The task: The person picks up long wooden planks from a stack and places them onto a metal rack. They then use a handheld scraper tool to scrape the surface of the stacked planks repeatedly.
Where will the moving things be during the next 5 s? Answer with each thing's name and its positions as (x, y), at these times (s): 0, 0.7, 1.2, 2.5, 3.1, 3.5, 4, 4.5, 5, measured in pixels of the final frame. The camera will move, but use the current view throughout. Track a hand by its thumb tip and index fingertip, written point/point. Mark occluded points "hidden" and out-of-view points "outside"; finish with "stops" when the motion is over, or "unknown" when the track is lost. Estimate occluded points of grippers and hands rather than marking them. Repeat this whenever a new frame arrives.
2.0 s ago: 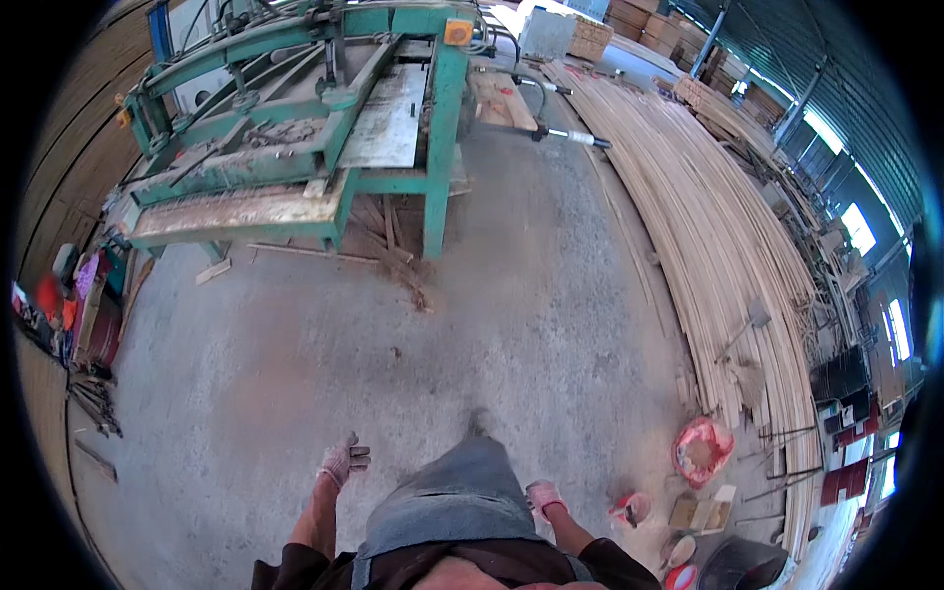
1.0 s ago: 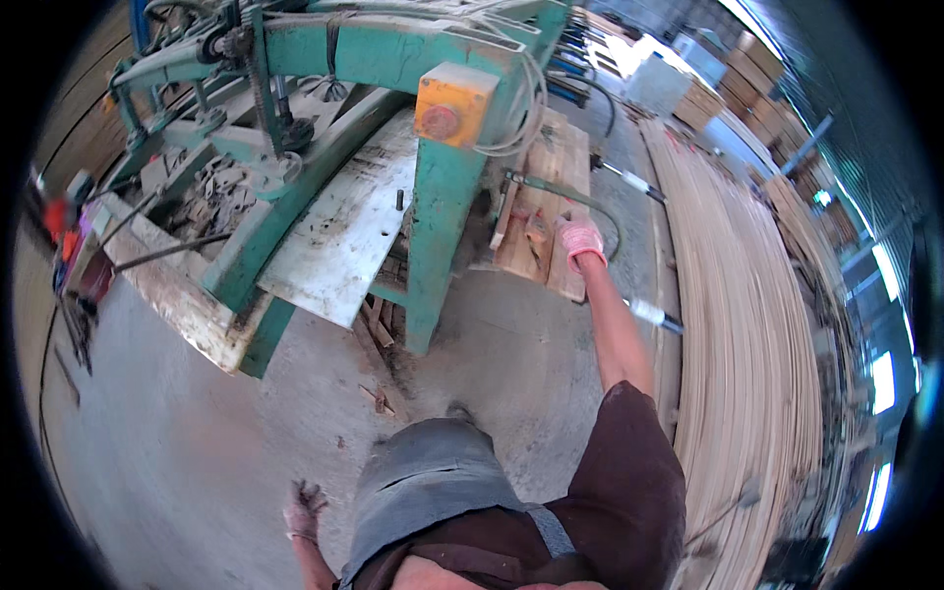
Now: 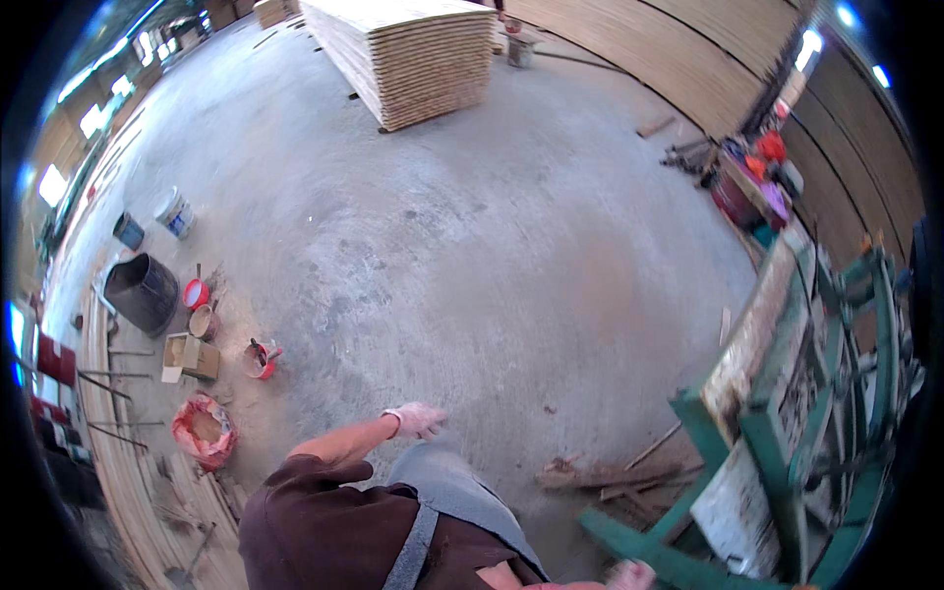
left hand: (444, 416)/(439, 426) (380, 231)/(389, 243) (308, 200)/(313, 212) (281, 139)/(278, 146) (295, 144)/(292, 149) (297, 143)/(295, 147) (295, 143)/(294, 148) stops
right hand: (632, 564)/(652, 556) (385, 242)/(390, 241) (377, 179)/(385, 183) (356, 113)/(364, 111) (376, 124)/(383, 121) (384, 123)/(389, 119) (385, 117)/(389, 112) (384, 110)/(387, 105) (385, 108)/(391, 102)

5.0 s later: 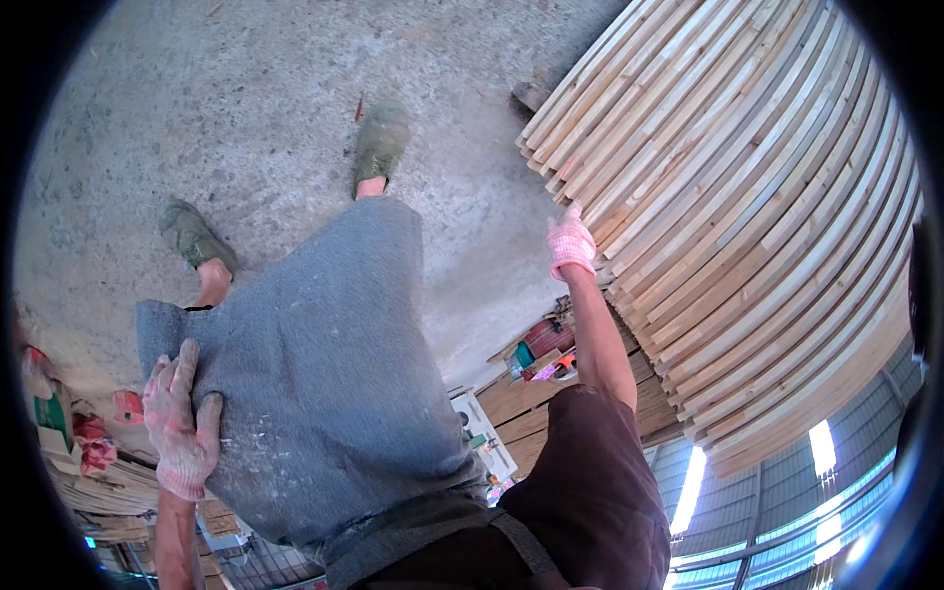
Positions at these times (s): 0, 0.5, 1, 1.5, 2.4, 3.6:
left hand: (211, 400)/(187, 347) (219, 405)/(198, 360) (237, 403)/(220, 363) (237, 404)/(219, 363) (242, 403)/(225, 364) (245, 400)/(229, 368)
right hand: (551, 221)/(580, 204) (566, 242)/(594, 222) (585, 261)/(613, 240) (616, 246)/(623, 241) (645, 219)/(648, 214) (617, 299)/(626, 286)

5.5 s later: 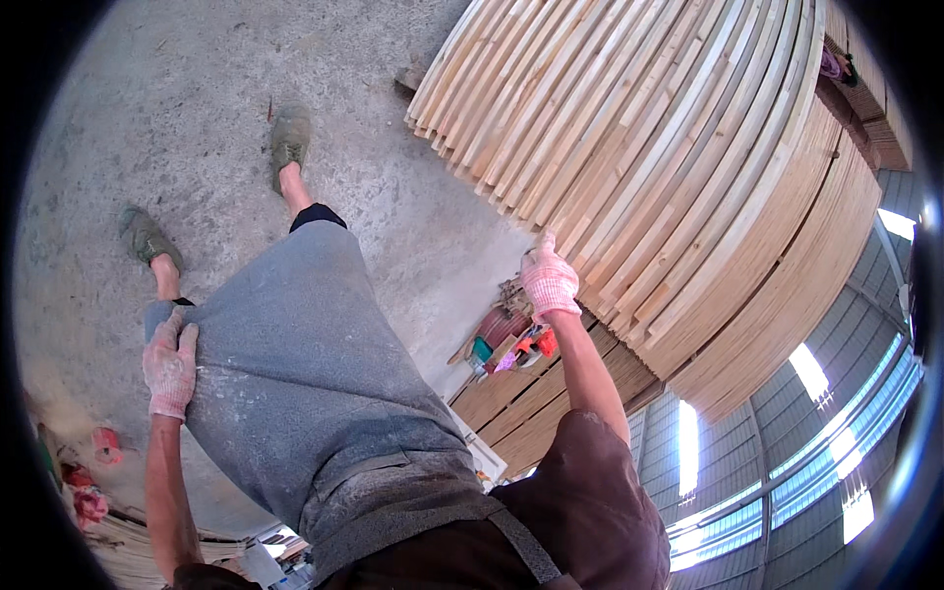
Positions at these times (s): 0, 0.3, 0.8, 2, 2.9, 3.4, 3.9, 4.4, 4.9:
right hand: (530, 255)/(555, 225) (568, 243)/(588, 218) (572, 196)/(584, 199) (557, 227)/(569, 227) (541, 281)/(563, 254) (549, 287)/(573, 258) (567, 301)/(596, 273) (586, 315)/(614, 290) (629, 288)/(637, 287)

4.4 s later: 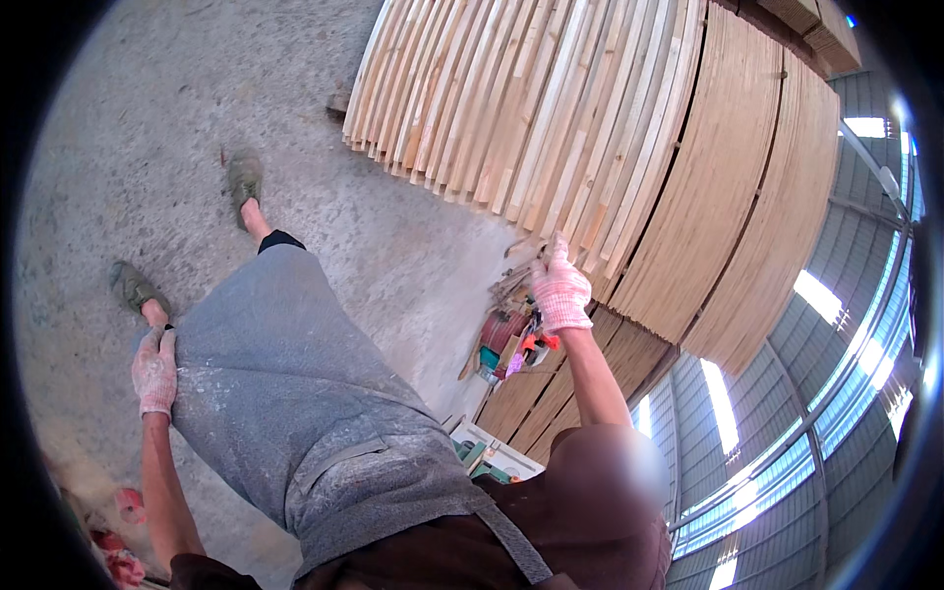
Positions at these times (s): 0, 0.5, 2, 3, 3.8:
left hand: (169, 333)/(161, 327) (169, 333)/(161, 326) (168, 334)/(160, 329) (117, 406)/(115, 400) (276, 412)/(270, 396)
right hand: (537, 264)/(560, 234) (571, 224)/(580, 223) (585, 203)/(594, 209) (411, 402)/(409, 403) (288, 512)/(281, 510)

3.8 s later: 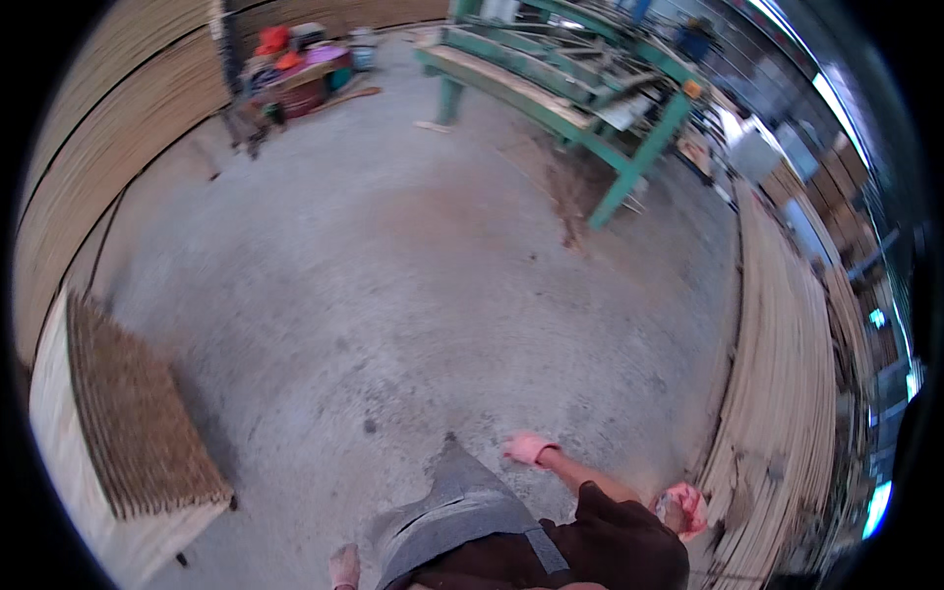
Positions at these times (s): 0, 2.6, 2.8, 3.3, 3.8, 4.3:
left hand: (352, 551)/(347, 551) (691, 246)/(683, 250) (710, 231)/(704, 235) (715, 218)/(711, 220) (710, 170)/(707, 172) (712, 178)/(709, 178)
right hand: (502, 453)/(506, 453) (740, 281)/(740, 281) (743, 292)/(742, 294) (740, 213)/(738, 215) (743, 234)/(743, 237) (736, 180)/(735, 182)

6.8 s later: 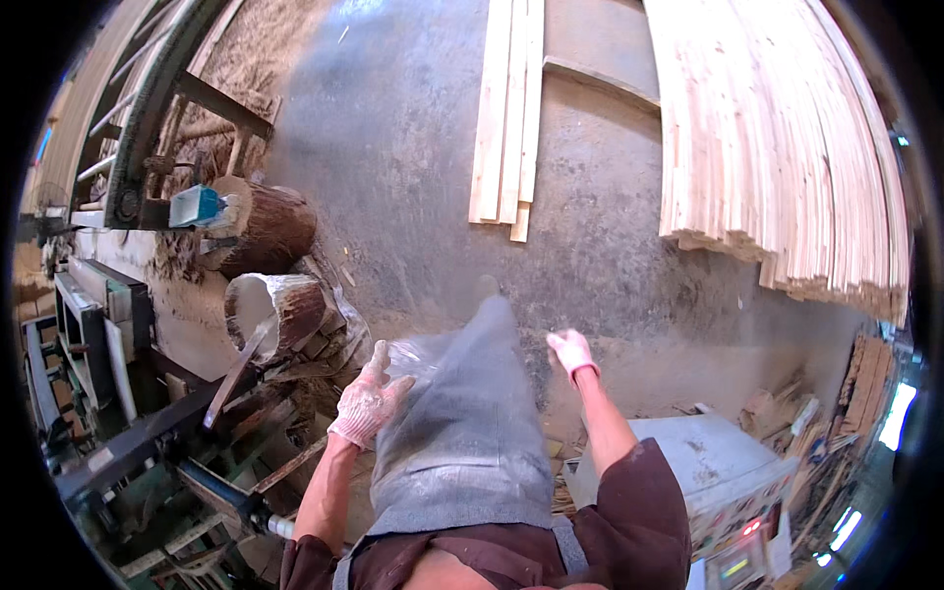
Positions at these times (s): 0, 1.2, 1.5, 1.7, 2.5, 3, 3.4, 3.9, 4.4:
long narrow wooden plank: (516, 88) (468, 106) (422, 42) outside outside outside outside outside outside
left hand: (410, 383)/(380, 350) (362, 182)/(368, 171) (342, 166)/(361, 182) (368, 91)/(384, 109) (213, 149)/(213, 146) outside/(244, 8) (221, 11)/(216, 25) (209, 34)/(191, 56) (213, 109)/(204, 123)
right hand: (550, 339)/(555, 342) (468, 198)/(490, 196) (434, 181)/(465, 179) (328, 175)/(370, 175) outside outside outside outside outside

